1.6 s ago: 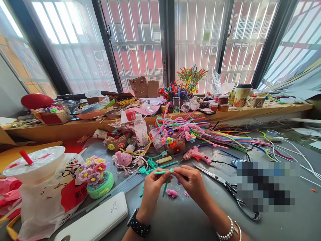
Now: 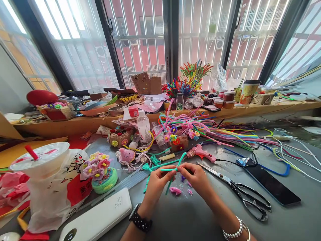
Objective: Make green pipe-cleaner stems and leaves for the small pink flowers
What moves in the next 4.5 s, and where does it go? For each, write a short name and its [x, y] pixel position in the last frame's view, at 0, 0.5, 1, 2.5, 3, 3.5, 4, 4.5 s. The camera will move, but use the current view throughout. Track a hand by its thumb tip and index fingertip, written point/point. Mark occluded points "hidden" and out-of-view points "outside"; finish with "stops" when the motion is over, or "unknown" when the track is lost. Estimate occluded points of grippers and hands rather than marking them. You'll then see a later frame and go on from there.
left hand: [176, 171]/[178, 168] [175, 172]/[177, 168] [175, 172]/[175, 166] [171, 170]/[168, 165] [171, 173]/[169, 169] [170, 172]/[170, 167] [174, 172]/[171, 163] [177, 172]/[173, 165]
right hand: [179, 168]/[176, 175] [178, 169]/[177, 175] [179, 167]/[178, 173] [178, 171]/[171, 166] [179, 171]/[173, 170] [177, 170]/[173, 172] [178, 167]/[178, 175] [181, 163]/[181, 168]

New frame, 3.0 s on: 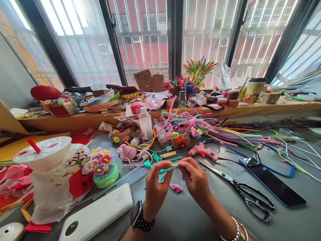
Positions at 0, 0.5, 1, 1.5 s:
right hand: [181, 168]/[175, 167] [178, 167]/[174, 169] [179, 164]/[179, 172] [182, 160]/[183, 166]

